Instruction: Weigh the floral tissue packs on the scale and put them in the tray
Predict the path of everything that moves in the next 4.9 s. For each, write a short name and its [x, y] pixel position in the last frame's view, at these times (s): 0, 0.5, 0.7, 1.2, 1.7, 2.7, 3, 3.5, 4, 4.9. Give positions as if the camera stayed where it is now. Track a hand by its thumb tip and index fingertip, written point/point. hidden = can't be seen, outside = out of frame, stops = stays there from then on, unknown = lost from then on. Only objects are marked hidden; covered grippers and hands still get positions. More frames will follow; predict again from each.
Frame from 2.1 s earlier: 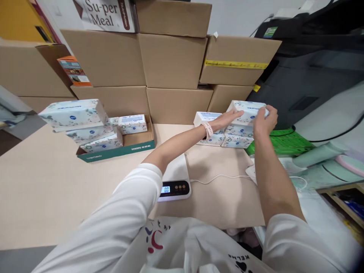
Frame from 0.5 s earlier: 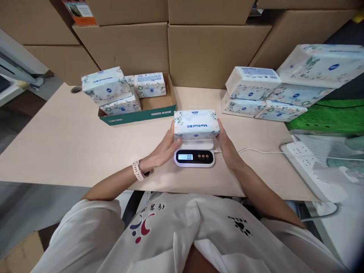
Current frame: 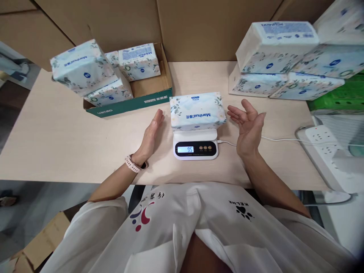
floral tissue pack: [197, 111] [197, 111] [197, 111] [197, 111] [197, 111] [197, 111] [197, 111] [197, 111] [200, 111] [283, 110]
left hand: [154, 118]/[161, 107] [151, 116]/[164, 108] [151, 116]/[165, 110] [150, 117]/[165, 113] [150, 117]/[165, 114] [155, 117]/[157, 134] [156, 117]/[159, 134] [153, 117]/[160, 129] [175, 134]/[175, 102] [103, 22]/outside
right hand: [265, 113]/[238, 100] [275, 116]/[235, 104] [277, 116]/[236, 105] [282, 116]/[240, 105] [283, 115]/[240, 105] [285, 115]/[238, 107] [284, 115]/[237, 107] [281, 116]/[236, 108] [225, 126]/[219, 109] [301, 107]/[335, 90]

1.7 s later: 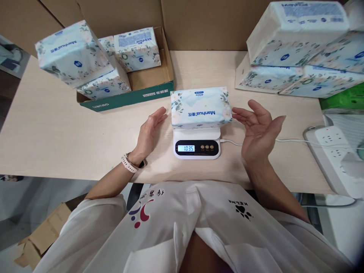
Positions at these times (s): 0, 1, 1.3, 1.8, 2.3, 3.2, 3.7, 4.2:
floral tissue pack: [201, 108] [201, 108] [201, 108] [201, 108] [203, 107] [299, 112] stops
floral tissue pack: [75, 55] [75, 55] [75, 55] [75, 55] [75, 55] [75, 55] [76, 57] [149, 46]
left hand: [148, 114]/[164, 109] [153, 113]/[156, 131] [154, 114]/[158, 132] [152, 114]/[159, 126] [175, 133]/[176, 98] outside [50, 46]/[70, 44] [117, 48]/[124, 11]
right hand: [297, 115]/[247, 102] [299, 115]/[245, 104] [298, 115]/[243, 104] [294, 116]/[242, 106] [229, 125]/[224, 105] [317, 107]/[360, 87] unknown

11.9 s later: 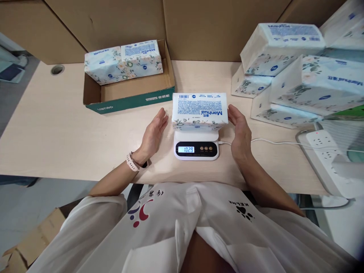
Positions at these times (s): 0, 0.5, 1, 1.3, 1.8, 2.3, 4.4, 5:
floral tissue pack: [200, 111] [200, 111] [217, 94] outside outside stops
floral tissue pack: [142, 59] [142, 59] [142, 59] [142, 59] [142, 59] [146, 64] [197, 112] [197, 112]
left hand: [159, 115]/[164, 107] [160, 118]/[164, 104] [194, 109]/[195, 78] outside [179, 17]/[172, 7] [154, 60]/[148, 57] [156, 119]/[165, 102] [158, 118]/[165, 103]
right hand: [239, 121]/[226, 106] [237, 121]/[225, 106] [230, 113]/[239, 85] outside [255, 37]/[259, 3] [181, 100]/[177, 91] [247, 119]/[232, 106] [243, 121]/[226, 110]

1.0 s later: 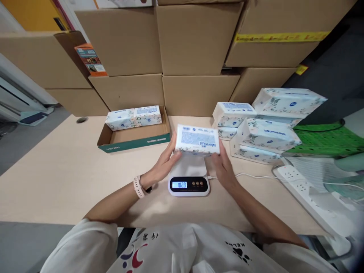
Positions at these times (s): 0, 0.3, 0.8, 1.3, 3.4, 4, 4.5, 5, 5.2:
floral tissue pack: [197, 140] [237, 93] [234, 102] stops
floral tissue pack: [147, 116] [147, 116] [147, 116] [152, 120] [188, 152] stops
left hand: [183, 150]/[184, 130] [222, 98]/[212, 86] [174, 98]/[170, 93] [157, 116]/[153, 114] [156, 156]/[164, 144] [157, 156]/[164, 145] stops
right hand: [210, 153]/[214, 134] [243, 94]/[252, 83] [214, 112]/[213, 99] [175, 143]/[173, 136] [224, 157]/[213, 147] [222, 159]/[209, 150] stops

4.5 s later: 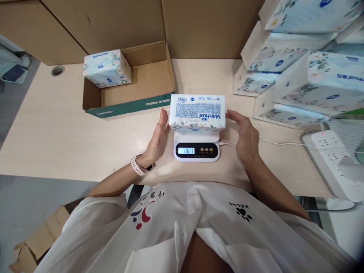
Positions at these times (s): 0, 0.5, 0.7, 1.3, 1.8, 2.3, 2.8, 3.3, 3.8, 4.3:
floral tissue pack: [197, 113] [197, 113] [197, 113] [196, 113] hidden outside stops
floral tissue pack: [107, 68] [107, 68] [107, 68] [107, 68] [107, 68] [107, 68] [111, 70] [126, 70] [128, 30] [201, 114]
left hand: [158, 120]/[166, 103] [159, 121]/[168, 102] [159, 121]/[168, 103] [167, 126]/[173, 104] outside [300, 82]/[310, 29] [107, 62]/[106, 63] [108, 41]/[119, 60] [98, 33]/[123, 36] [177, 127]/[184, 109]
right hand: [243, 122]/[225, 111] [242, 123]/[225, 111] [241, 123]/[224, 112] [224, 132]/[219, 107] outside outside [236, 102]/[242, 73] [139, 43]/[140, 63] [158, 6]/[151, 30] [228, 122]/[224, 109]

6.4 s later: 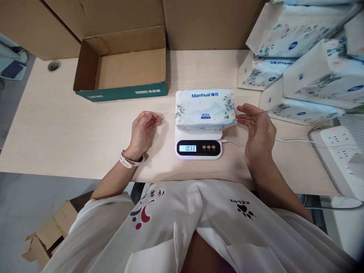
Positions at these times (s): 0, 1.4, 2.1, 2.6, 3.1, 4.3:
floral tissue pack: [205, 109] [205, 109] [205, 109] hidden outside outside
left hand: [153, 114]/[154, 118] [165, 141]/[162, 115] [168, 126]/[172, 105] outside outside/[345, 30] unknown
right hand: [263, 110]/[242, 106] [263, 117]/[237, 112] [241, 117]/[226, 103] unknown

